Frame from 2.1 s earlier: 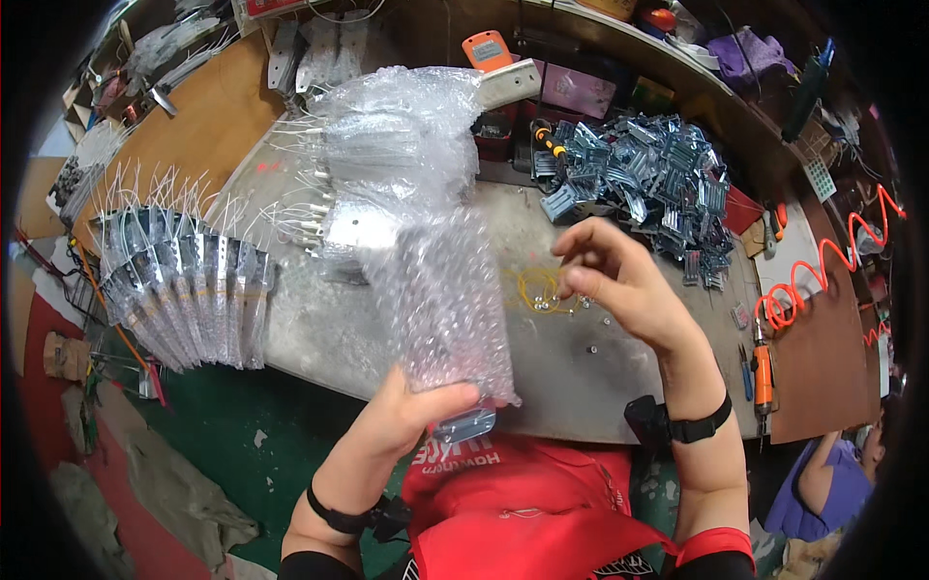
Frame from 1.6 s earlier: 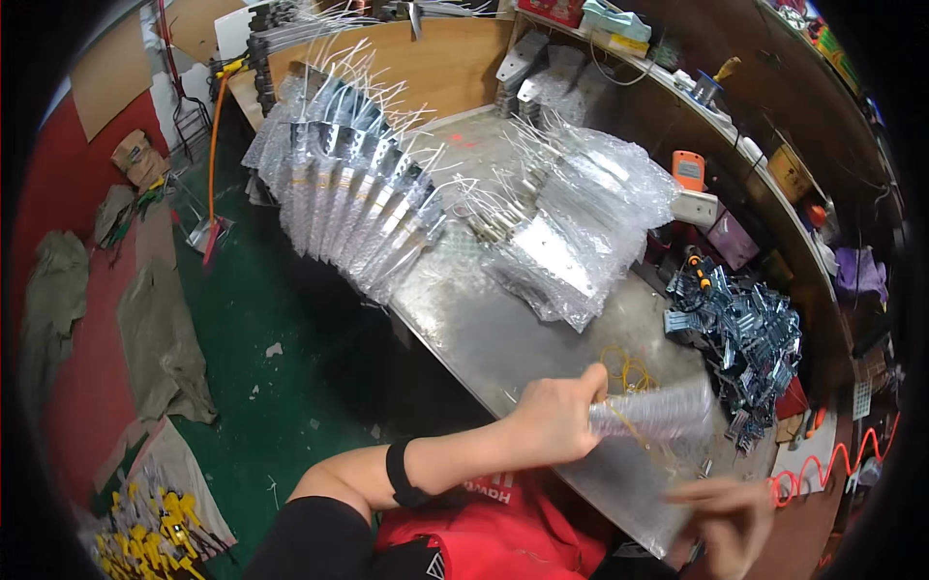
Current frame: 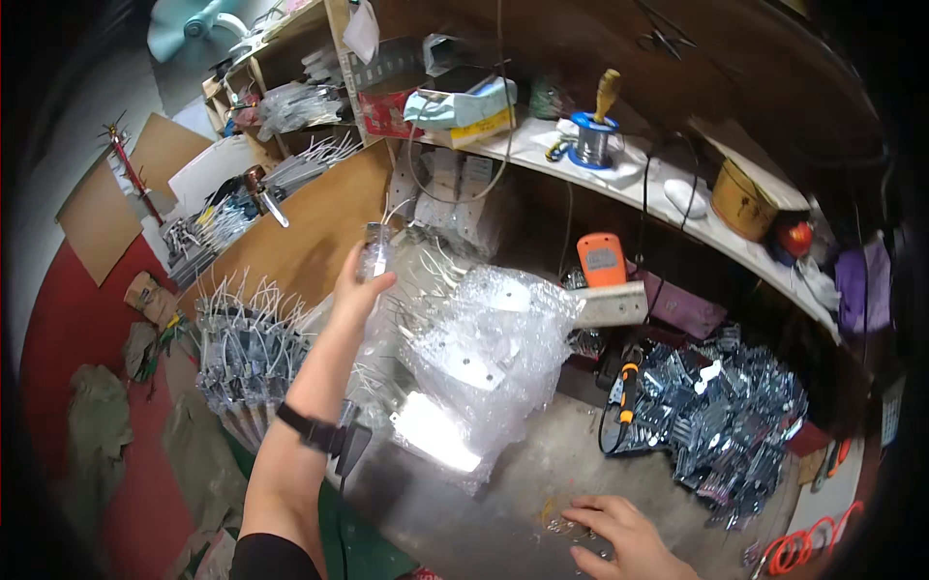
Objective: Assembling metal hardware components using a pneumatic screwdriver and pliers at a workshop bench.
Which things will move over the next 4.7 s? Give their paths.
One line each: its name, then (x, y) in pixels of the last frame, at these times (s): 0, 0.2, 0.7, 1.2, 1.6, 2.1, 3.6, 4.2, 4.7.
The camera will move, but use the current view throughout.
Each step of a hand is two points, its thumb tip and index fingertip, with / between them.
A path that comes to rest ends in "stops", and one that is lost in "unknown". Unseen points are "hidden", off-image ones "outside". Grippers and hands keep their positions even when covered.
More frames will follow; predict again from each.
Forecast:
bubble-wrapped metal plate assembly: (377, 264) (395, 243) (434, 200) (467, 190) (475, 190) (476, 191) (460, 201) stops
row of bubble-wrapped wired assemblies: (254, 384) (254, 384) (254, 384) (254, 384) (254, 384) (254, 384) (306, 444) (294, 436) (322, 470)
left hand: (394, 281)/(368, 244) (407, 268)/(380, 225) (456, 229)/(432, 182) (480, 197)/(457, 162) (484, 199)/(468, 171) (477, 209)/(460, 175) (276, 463)/(286, 453) (260, 463)/(271, 447) (275, 496)/(296, 443)
right hand: (575, 555)/(567, 516) (615, 559)/(609, 520) (623, 565)/(622, 525) (539, 549)/(546, 512) (539, 551)/(544, 514) (529, 556)/(539, 515) (337, 495)/(335, 493) (370, 486)/(384, 472) (326, 445)/(329, 449)

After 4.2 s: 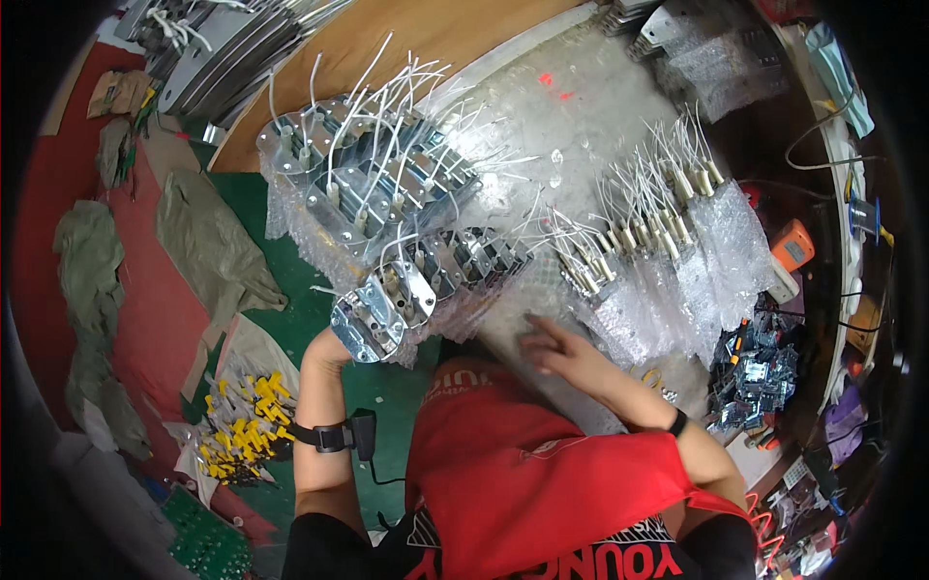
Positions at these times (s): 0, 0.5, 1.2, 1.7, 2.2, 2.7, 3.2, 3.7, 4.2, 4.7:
row of bubble-wrapped wired assemblies: (428, 290) (475, 340) (503, 341) (480, 331) (512, 248) (524, 215) (540, 210) (572, 162) (567, 149) (621, 143)
left hand: (378, 331)/(383, 298) (422, 383)/(433, 300) (482, 398)/(457, 304) (453, 369)/(434, 294) (478, 297)/(469, 212) (497, 261)/(483, 190) (516, 239)/(493, 184) (547, 182)/(518, 145) (530, 156)/(514, 139) (603, 139)/(578, 121)
right hand: (535, 358)/(529, 323) (478, 304)/(471, 298) (496, 350)/(478, 324) (480, 322)/(464, 309) (525, 234)/(492, 231) (718, 166)/(709, 165) (676, 186)/(661, 192) (664, 213)/(647, 207) (638, 149)/(614, 126) (664, 164)/(648, 132)

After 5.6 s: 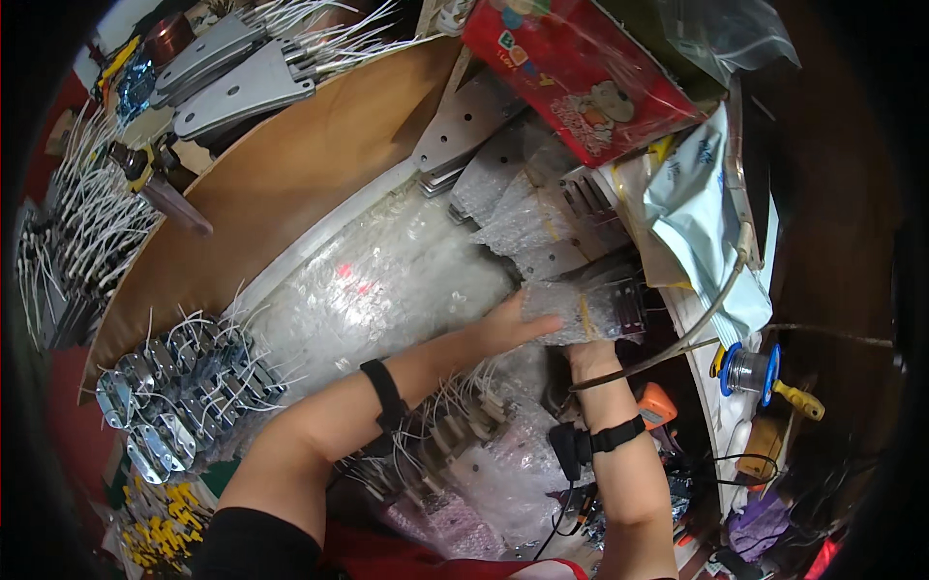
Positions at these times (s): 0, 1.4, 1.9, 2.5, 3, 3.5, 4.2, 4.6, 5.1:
row of bubble-wrapped wired assemblies: (584, 309) (612, 289) (603, 288) (588, 293) stops
small stack of bubble-wrapped wired plates: (443, 522) (443, 522) (443, 522) (443, 522) (443, 522) (418, 505) (417, 507) (410, 519) (409, 530)
bubble-wrapped plate with two white wires: hidden hidden hidden hidden hidden hidden (418, 508) (409, 523) (407, 535)
left hand: (557, 325)/(555, 292) (574, 311)/(551, 301) (538, 312)/(522, 297) (367, 431)/(380, 406) (371, 506)/(386, 475) (358, 478)/(362, 448) (365, 508)/(381, 464) (358, 521)/(372, 488) (152, 412)/(161, 384)
right hand: (593, 286)/(572, 273) (620, 247)/(601, 233) (635, 275)/(619, 258) (573, 511)/(579, 489) outside/(485, 569) (457, 571)/(464, 552) (443, 517)/(449, 491) (443, 523)/(452, 501) (331, 572)/(344, 513)

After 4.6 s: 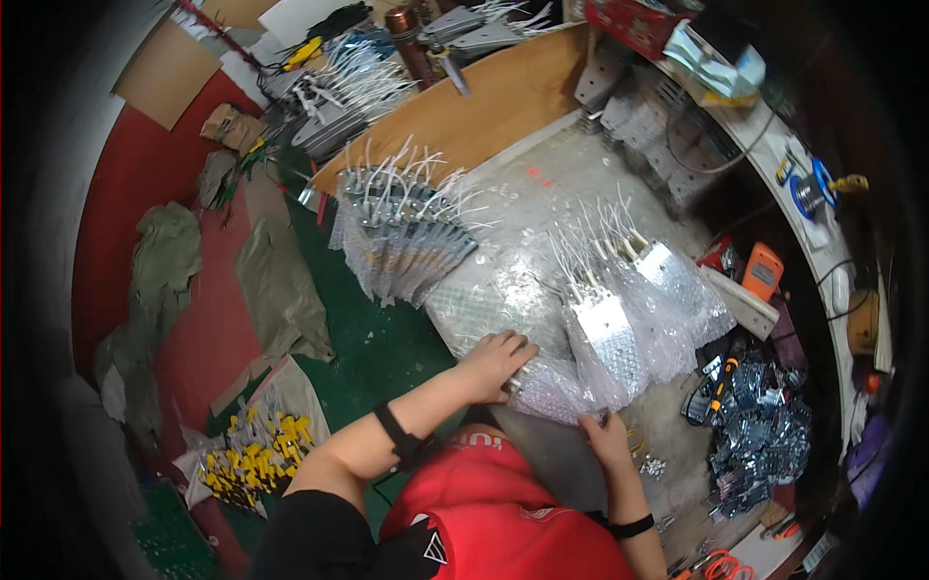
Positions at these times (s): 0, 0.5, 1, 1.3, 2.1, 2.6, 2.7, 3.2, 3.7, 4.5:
double row of bubble-wrapped wired assemblies: (396, 235) (396, 235) (414, 242) (413, 245) (413, 249) (441, 228) (461, 210) (530, 167) (557, 136) (554, 138)
left hand: (502, 393)/(529, 350) (342, 260)/(353, 253) (370, 263)/(400, 256) (372, 270)/(399, 264) (367, 289)/(389, 283) (395, 273)/(415, 263) (417, 250)/(436, 242) (487, 194)/(500, 190) (516, 161)/(526, 160) (511, 167)/(517, 172)
right hand: (580, 421)/(592, 407) (468, 398)/(505, 337) (383, 301)/(442, 284) (377, 298)/(435, 286) (374, 300)/(420, 291) (400, 281)/(426, 275) (425, 260)/(442, 254) (493, 220)/(522, 217) (526, 188)/(549, 188) (526, 180)/(564, 179)

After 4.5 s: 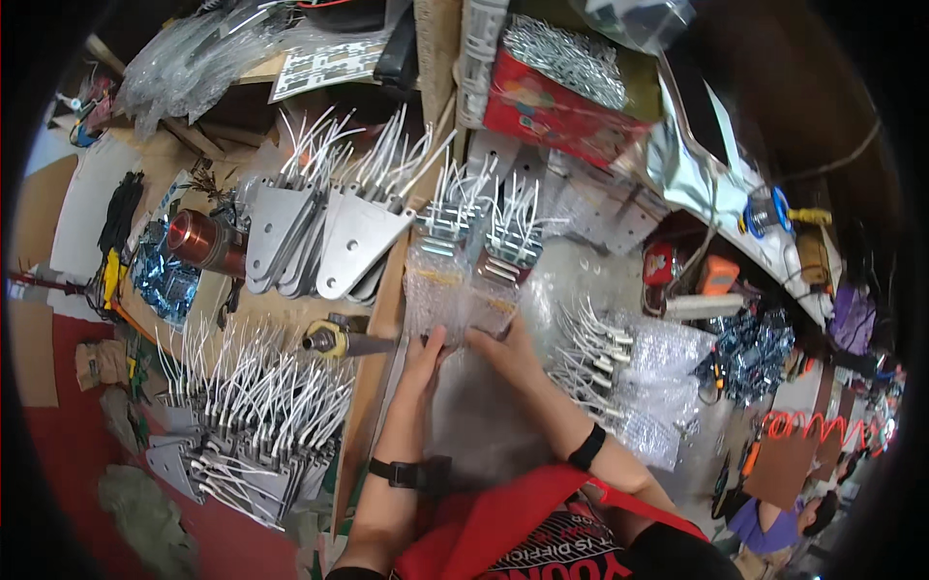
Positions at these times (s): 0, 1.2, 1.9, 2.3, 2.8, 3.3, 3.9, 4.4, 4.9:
double row of bubble-wrapped wired assemblies: (467, 271) (518, 312) stops
left hand: (439, 327)/(434, 310) (487, 485)/(496, 453) (477, 500)/(479, 459) (485, 499)/(490, 457) (487, 476)/(489, 449) (541, 488)/(535, 488) (592, 428)/(585, 419) (544, 457)/(537, 452) (600, 516)/(605, 506)
right hand: (468, 334)/(492, 295) (610, 555)/(619, 539) (671, 489)/(669, 493) (676, 488)/(673, 490) (682, 479)/(677, 481) (687, 477)/(685, 474) (668, 490)/(673, 486) (680, 478)/(681, 477) (608, 459)/(609, 452)

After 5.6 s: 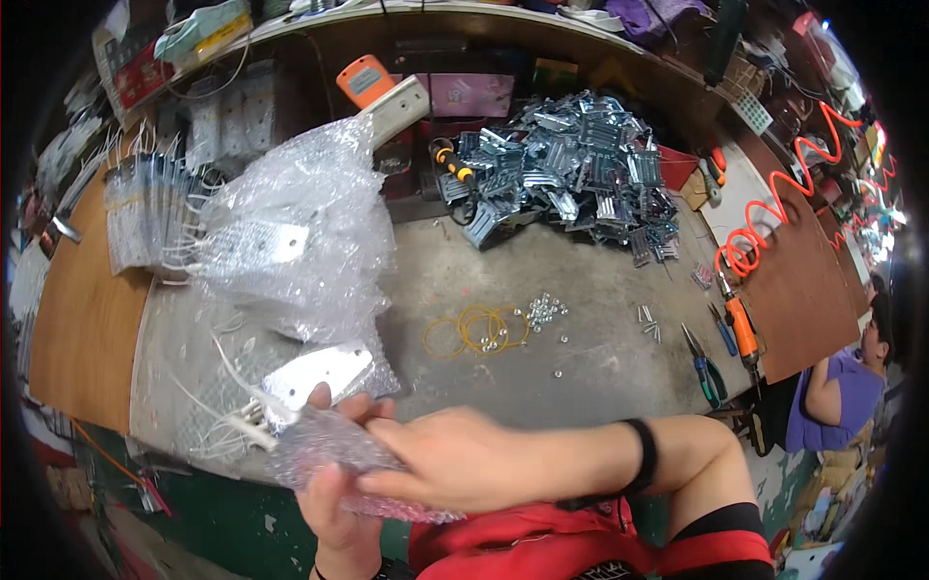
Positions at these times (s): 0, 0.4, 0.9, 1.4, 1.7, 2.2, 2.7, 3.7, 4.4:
bubble-wrapped plate with two white wires: (348, 461) (518, 529) (459, 466) (485, 429) (479, 415) (500, 416) hidden hidden hidden
ribbed metal bracket: hidden hidden (584, 273) (603, 303) (620, 310) (620, 310) (620, 310) (620, 310) hidden
ribbed metal bracket: (482, 225) (482, 228) (476, 258) (476, 258) (476, 258) (476, 258) (476, 258) (476, 258) hidden
left hand: (328, 470)/(315, 386) (521, 539)/(548, 500) (460, 464)/(467, 413) (496, 418)/(496, 380) (489, 429)/(494, 388) (479, 407)/(499, 366) unknown
right hand: (389, 474)/(392, 441) (506, 225)/(496, 207) (597, 286)/(601, 279) (619, 302)/(622, 281) (637, 91)/(633, 80) (623, 56)/(624, 50) (538, 24)/(547, 5) outside (705, 17)/(704, 18)

